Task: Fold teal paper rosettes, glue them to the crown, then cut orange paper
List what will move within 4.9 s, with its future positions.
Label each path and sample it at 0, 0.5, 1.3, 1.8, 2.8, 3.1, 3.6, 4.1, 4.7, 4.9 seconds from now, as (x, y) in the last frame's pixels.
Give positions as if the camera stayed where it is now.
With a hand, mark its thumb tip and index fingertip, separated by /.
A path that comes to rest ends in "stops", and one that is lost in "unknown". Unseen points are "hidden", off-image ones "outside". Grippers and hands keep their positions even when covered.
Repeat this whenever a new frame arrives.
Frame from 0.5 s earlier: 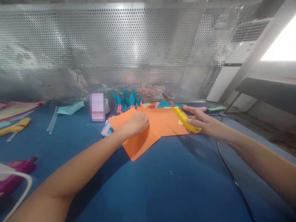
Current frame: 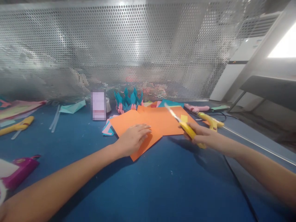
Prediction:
yellow utility knife: (187, 128) (185, 144) (177, 144) (168, 149) (171, 145) (169, 144) (165, 142) (163, 141) stops
folded orange paper sheet: (136, 133) (136, 134) (131, 137) stops
left hand: (147, 135)/(152, 133) (142, 129)/(147, 130) (147, 135)/(148, 132) (148, 139)/(151, 131) unknown
right hand: (188, 138)/(178, 129) (189, 148)/(179, 141) (179, 146)/(170, 142) (174, 153)/(165, 148) (177, 148)/(168, 143) (174, 146)/(166, 141) (170, 144)/(163, 140) (168, 143)/(161, 139) (163, 139)/(157, 135) (166, 140)/(159, 138)

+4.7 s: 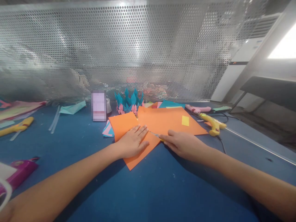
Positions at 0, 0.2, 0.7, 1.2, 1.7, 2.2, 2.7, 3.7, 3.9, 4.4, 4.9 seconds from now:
yellow utility knife: (162, 140) (164, 140) (174, 145) (173, 143) (169, 143) (163, 141) (161, 140) (163, 140) (160, 139) (152, 135) (147, 131)
folded orange paper sheet: (133, 139) (132, 138) (138, 150) (140, 153) (140, 153) (139, 154) (139, 153) (145, 163) stops
left hand: (150, 142)/(148, 130) (151, 142)/(149, 130) (156, 147)/(155, 136) (154, 145)/(151, 134) (153, 146)/(150, 134) (151, 146)/(144, 132) (151, 145)/(142, 130) (147, 141)/(144, 131) stops
right hand: (166, 141)/(159, 137) (169, 143)/(161, 140) (177, 148)/(167, 145) (176, 148)/(167, 145) (174, 147)/(166, 145) (168, 143)/(163, 142) (165, 142)/(161, 140) (169, 144)/(160, 141) (167, 143)/(160, 141) (159, 137)/(155, 136) (154, 134)/(151, 132)

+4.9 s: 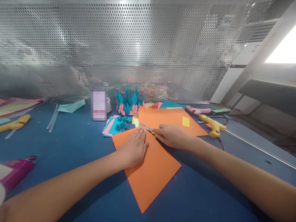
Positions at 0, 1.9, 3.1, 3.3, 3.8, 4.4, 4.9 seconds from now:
yellow utility knife: (154, 133) (194, 141) stops
folded orange paper sheet: (145, 165) (151, 173) (160, 102) (174, 99) (192, 92) (167, 115) (166, 112)
left hand: (148, 143)/(145, 131) (145, 143)/(148, 145) (126, 111)/(142, 119) (127, 112)/(143, 120) (130, 113)/(145, 123) (141, 117)/(147, 117) (130, 108)/(134, 111)
right hand: (157, 134)/(153, 132) (167, 133)/(168, 137) (187, 106)/(184, 108) (201, 98)/(201, 100) (206, 90)/(202, 91) (192, 94)/(183, 95) (186, 101)/(184, 97)

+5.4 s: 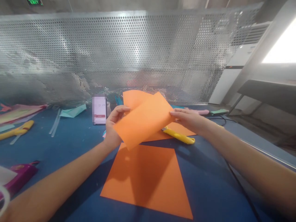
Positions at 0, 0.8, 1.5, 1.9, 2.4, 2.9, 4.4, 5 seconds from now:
folded orange paper sheet: (143, 118) (157, 142) (155, 145) (158, 146) (155, 150) (155, 150) (152, 154) (148, 163)
right hand: (170, 112)/(170, 115) (170, 116)/(175, 117) (157, 136)/(152, 131) (159, 139)/(155, 131) (161, 140)/(156, 133) (159, 142)/(157, 133) (159, 138)/(161, 125) (156, 158)/(146, 156)

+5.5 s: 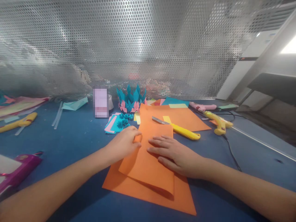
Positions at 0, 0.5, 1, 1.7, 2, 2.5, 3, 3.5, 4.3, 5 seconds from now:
folded orange paper sheet: (150, 159) (150, 159) (148, 160) (147, 161) (148, 161) (148, 161) (147, 161) (148, 162) (149, 155) (146, 149)
left hand: (141, 142)/(142, 139) (138, 142)/(138, 137) (135, 143)/(132, 136) (135, 143)/(132, 135) (134, 143)/(133, 138) (132, 144)/(133, 138) (133, 146)/(133, 138) (131, 144)/(133, 140) (157, 194)/(171, 176) (160, 184)/(173, 173)
right hand: (160, 158)/(147, 152) (159, 158)/(147, 152) (158, 160)/(145, 152) (157, 161)/(144, 152) (157, 161)/(144, 153) (158, 162)/(144, 153) (158, 162)/(143, 154) (158, 163)/(143, 154) (159, 152)/(149, 142) (163, 131)/(165, 116)

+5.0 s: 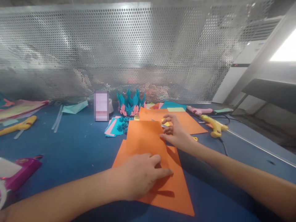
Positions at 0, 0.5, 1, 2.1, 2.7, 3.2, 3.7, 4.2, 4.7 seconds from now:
folded orange paper sheet: (146, 150) (143, 134) (143, 134) (143, 135) (139, 147) (140, 146) (140, 145) (141, 145) (142, 135)
left hand: (159, 184)/(171, 173) (153, 152)/(164, 149) (152, 153)/(162, 150) (159, 156)/(159, 138) (148, 133)/(153, 128) (150, 130)/(155, 125) (151, 126)/(152, 121) (148, 121)/(143, 117) (138, 111)/(144, 109)
right hand: (162, 133)/(163, 120) (159, 127)/(156, 119) (159, 133)/(162, 130) (157, 135)/(157, 132) (155, 145)/(155, 148) (157, 149)/(157, 149) (159, 149)/(158, 150) (163, 150)/(161, 152) (164, 140)/(162, 142)

